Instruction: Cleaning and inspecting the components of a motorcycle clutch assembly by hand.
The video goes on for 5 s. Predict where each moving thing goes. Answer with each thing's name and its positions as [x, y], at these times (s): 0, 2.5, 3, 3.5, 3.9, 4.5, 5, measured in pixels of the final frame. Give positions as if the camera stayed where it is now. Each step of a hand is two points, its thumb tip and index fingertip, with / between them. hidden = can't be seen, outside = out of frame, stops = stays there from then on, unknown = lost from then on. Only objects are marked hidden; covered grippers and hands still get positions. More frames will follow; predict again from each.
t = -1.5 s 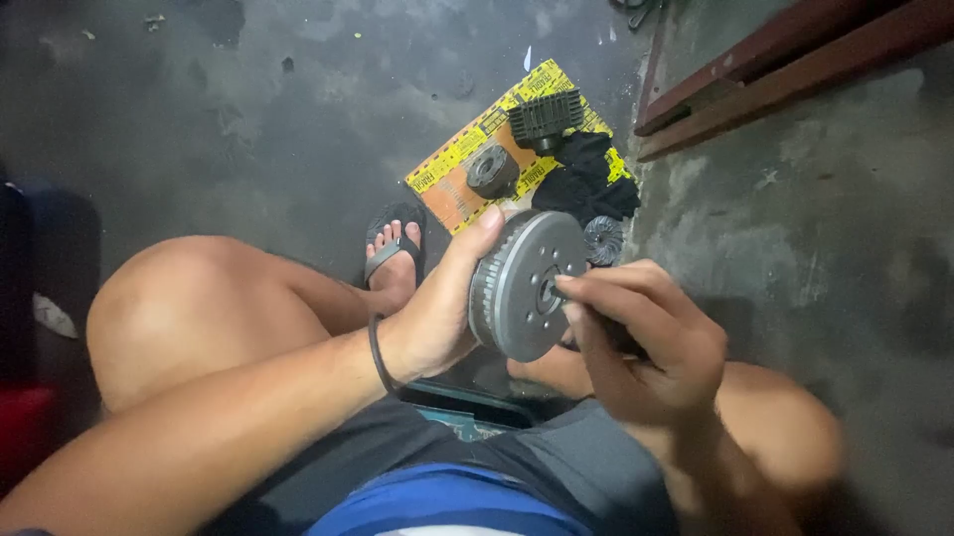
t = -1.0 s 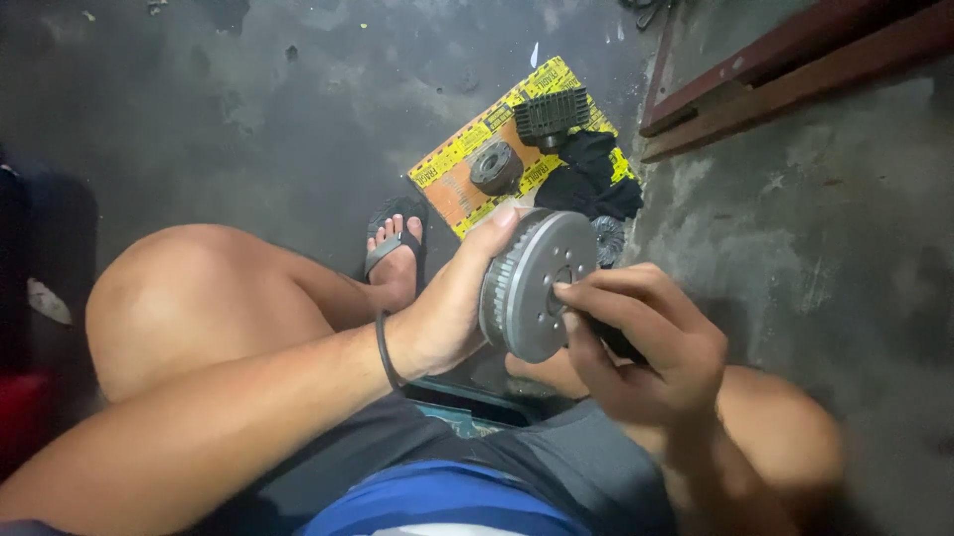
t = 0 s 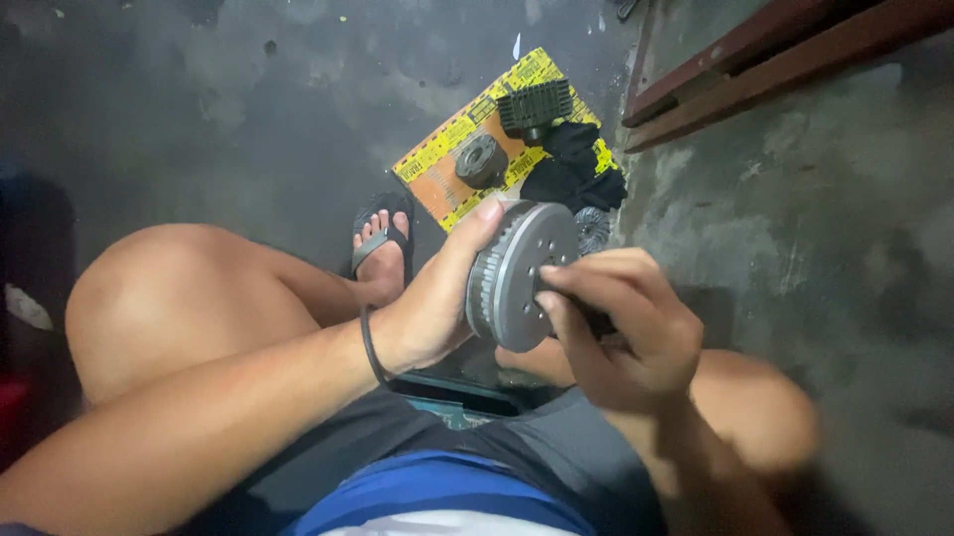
round silver clutch hub assembly: [522, 277] [552, 291] [558, 256] [554, 267] [554, 273] [546, 272] [577, 270]
small black cloth strip: [593, 317] [603, 306] [609, 275] [609, 281] [611, 284] [587, 271] [595, 281]
left hand: [484, 206]/[545, 226] [517, 227]/[569, 240] [533, 197]/[578, 208] [513, 201]/[575, 227] [518, 218]/[572, 226] [520, 227]/[565, 205] [534, 221]/[587, 206]

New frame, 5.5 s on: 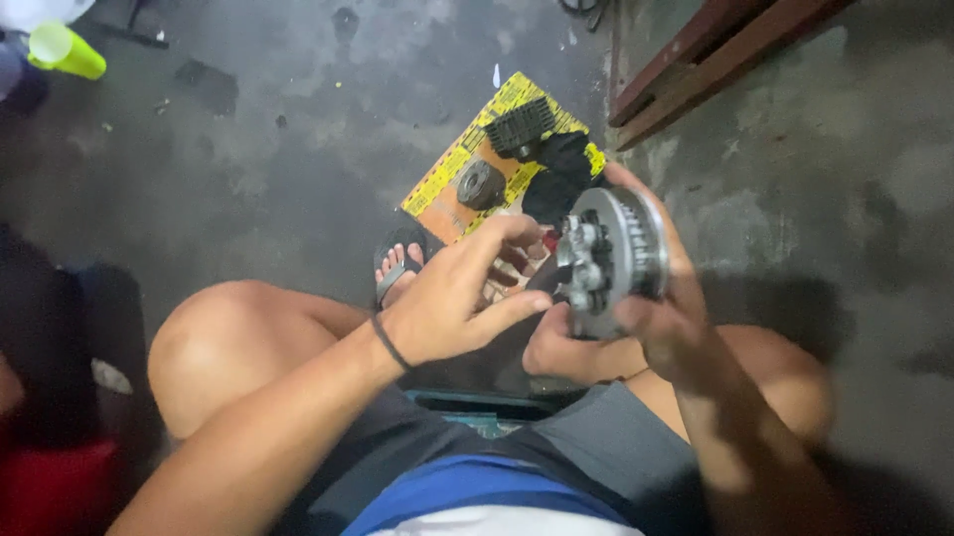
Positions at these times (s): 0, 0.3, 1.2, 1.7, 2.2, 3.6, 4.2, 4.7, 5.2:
round silver clutch hub assembly: [613, 261] [602, 259] [623, 252] [655, 243] [665, 278] [721, 218] [638, 239] [600, 229] [606, 227]
small black cloth strip: [547, 274] [553, 269] [574, 254] [596, 246] [618, 286] [651, 175] [600, 149] hidden hidden
left hand: [540, 302]/[538, 235] [556, 300]/[550, 271] [550, 272]/[542, 268] [548, 264]/[546, 265] [586, 250]/[574, 251] [672, 239]/[628, 259] [623, 185]/[605, 215] [566, 204]/[566, 215] [583, 230]/[586, 234]
right hand: [615, 304]/[611, 169] [627, 280]/[591, 179] [679, 248]/[597, 176] [711, 253]/[656, 193] [740, 248]/[638, 181] [823, 189]/[753, 172] [710, 204]/[620, 179] [631, 213]/[596, 170] [639, 211]/[598, 161]

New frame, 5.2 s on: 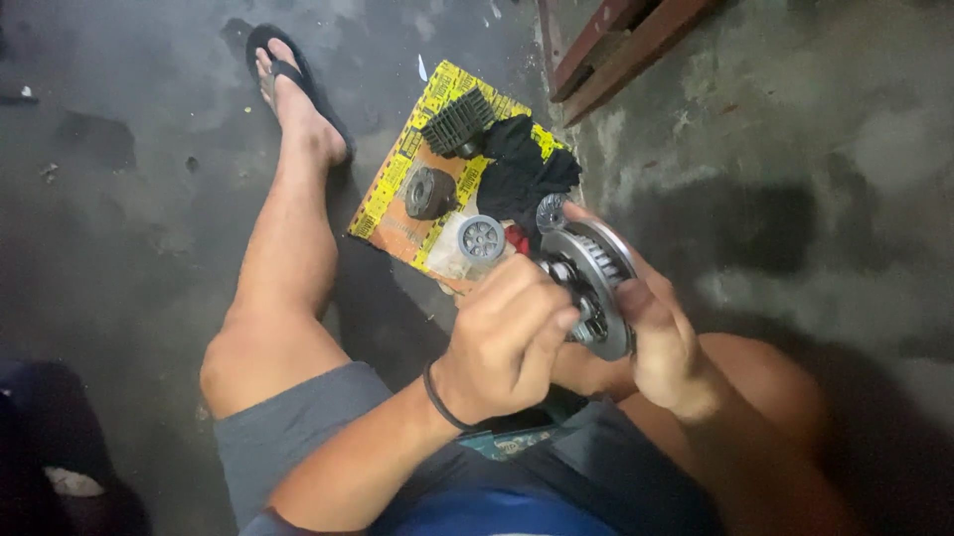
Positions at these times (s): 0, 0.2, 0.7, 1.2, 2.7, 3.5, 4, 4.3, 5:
round silver clutch hub assembly: [589, 289] [586, 285] [629, 290] [604, 322] [668, 258] [649, 279] [647, 266] [635, 273] [633, 271]
small black cloth strip: hidden hidden [536, 254] [584, 278] [604, 223] [612, 249] [629, 296] [608, 304] [592, 300]
left hand: [571, 316]/[575, 321] [567, 306]/[572, 308] [536, 273]/[533, 261] [545, 289]/[557, 274] [557, 285]/[553, 274] [557, 318]/[590, 305] [596, 343]/[626, 330] [615, 335]/[610, 264] [619, 337]/[582, 248]
right hand: [621, 281]/[567, 210] [619, 277]/[571, 210] [716, 258]/[601, 211] [674, 283]/[595, 297] [785, 229]/[662, 163] [746, 244]/[623, 183] [746, 234]/[627, 179] [733, 243]/[618, 190] [734, 258]/[633, 184]

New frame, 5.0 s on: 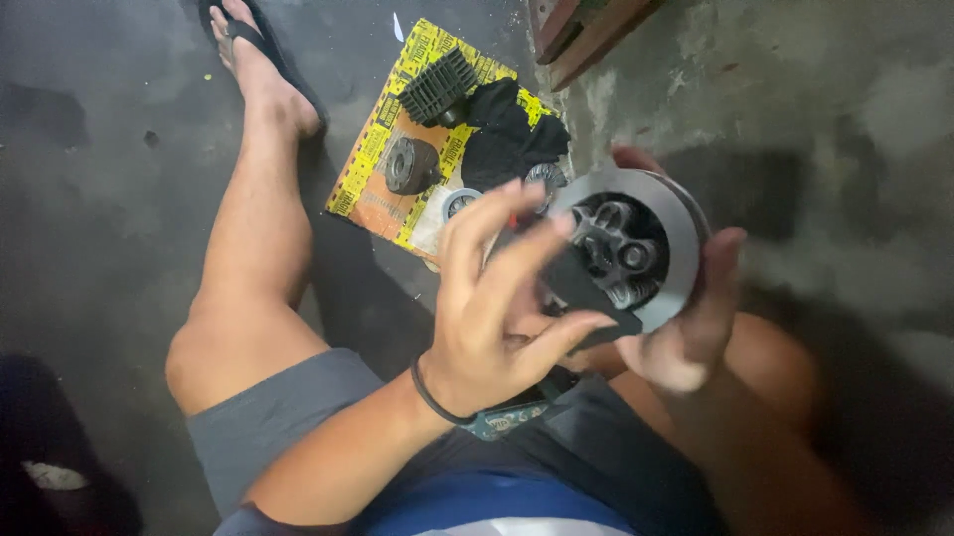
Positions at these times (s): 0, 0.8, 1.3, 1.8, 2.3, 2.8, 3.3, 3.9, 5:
round silver clutch hub assembly: [623, 250] [627, 271] [619, 245] [608, 238] [584, 243] [566, 248] [563, 275] [567, 286] [556, 267]
small black cloth strip: [578, 283] [563, 305] [572, 250] [467, 233] hidden hidden hidden hidden hidden
left hand: [608, 321]/[566, 227] [556, 281]/[543, 267] [589, 305]/[592, 263] [481, 255]/[496, 181] [575, 299]/[567, 275] [550, 277]/[546, 238] [522, 295]/[549, 239] [513, 298]/[547, 243] [528, 325]/[526, 212]
right hand: [731, 234]/[623, 155] [731, 241]/[611, 167] [665, 332]/[666, 280] [632, 270]/[622, 196] [633, 255]/[605, 211] [598, 268]/[592, 234] [602, 290]/[594, 230] [618, 317]/[579, 253] [570, 323]/[601, 232]

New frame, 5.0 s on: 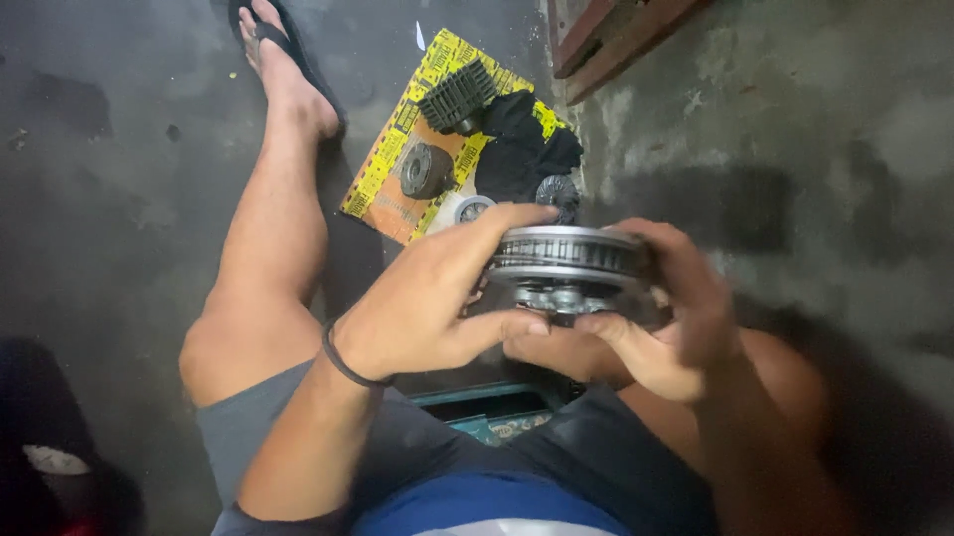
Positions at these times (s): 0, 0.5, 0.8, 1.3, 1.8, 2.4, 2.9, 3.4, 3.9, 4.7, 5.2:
round silver clutch hub assembly: [568, 268] [578, 265] [574, 252] [580, 246] [617, 270] [608, 299] [598, 280] [574, 277] [572, 267] [572, 282] [561, 275]
left hand: [540, 325]/[541, 213] [562, 335]/[541, 223] [561, 310]/[534, 222] [580, 302]/[547, 231] [624, 342]/[601, 292] [633, 350]/[591, 310] [623, 352]/[587, 317] [604, 333]/[574, 304] [613, 330]/[569, 299] [599, 363]/[571, 309] [594, 336]/[558, 305]
right hand: [578, 325]/[612, 235] [576, 328]/[621, 223] [589, 305]/[608, 201] [596, 298]/[611, 200] [681, 203]/[621, 211] [654, 198]/[598, 264] [640, 177]/[590, 233] [618, 183]/[583, 232] [609, 186]/[573, 224] [580, 181]/[552, 232] [569, 183]/[541, 228]

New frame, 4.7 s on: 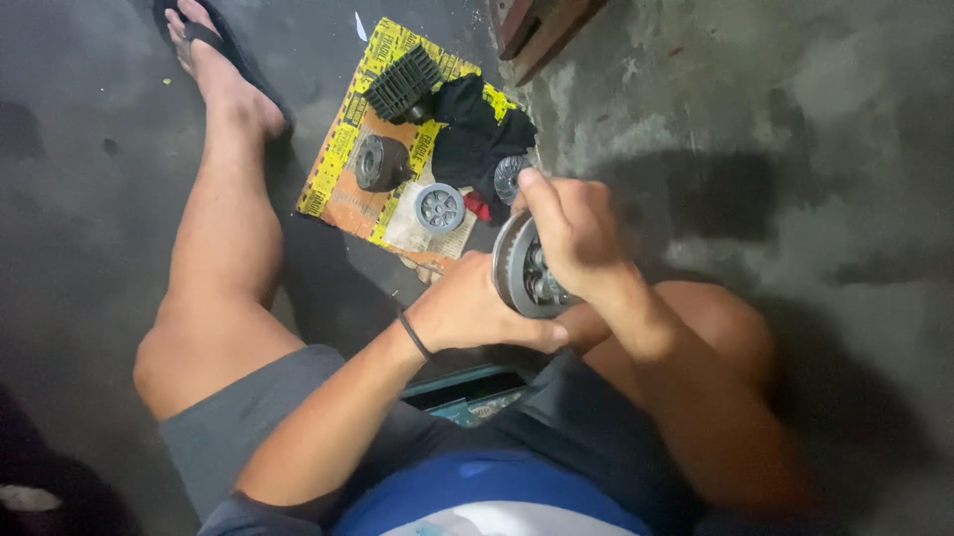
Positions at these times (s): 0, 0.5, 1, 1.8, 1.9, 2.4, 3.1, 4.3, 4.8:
round silver clutch hub assembly: [531, 268] [521, 262] [508, 268] [504, 264] [504, 266] [506, 263] [545, 221] [509, 257] [507, 257]
left hand: [561, 343]/[535, 295] [555, 318]/[522, 293] [532, 308]/[504, 297] [531, 312]/[498, 300] [531, 314]/[497, 300] [528, 308]/[495, 297] [547, 275]/[517, 225] [543, 292]/[502, 271] [540, 293]/[502, 273]
right hand: [528, 169]/[510, 222] [520, 173]/[500, 219] [521, 183]/[498, 220] [511, 187]/[495, 225] [512, 190]/[497, 230] [514, 189]/[499, 222] [607, 137]/[566, 167] [521, 172]/[500, 218] [516, 173]/[499, 216]

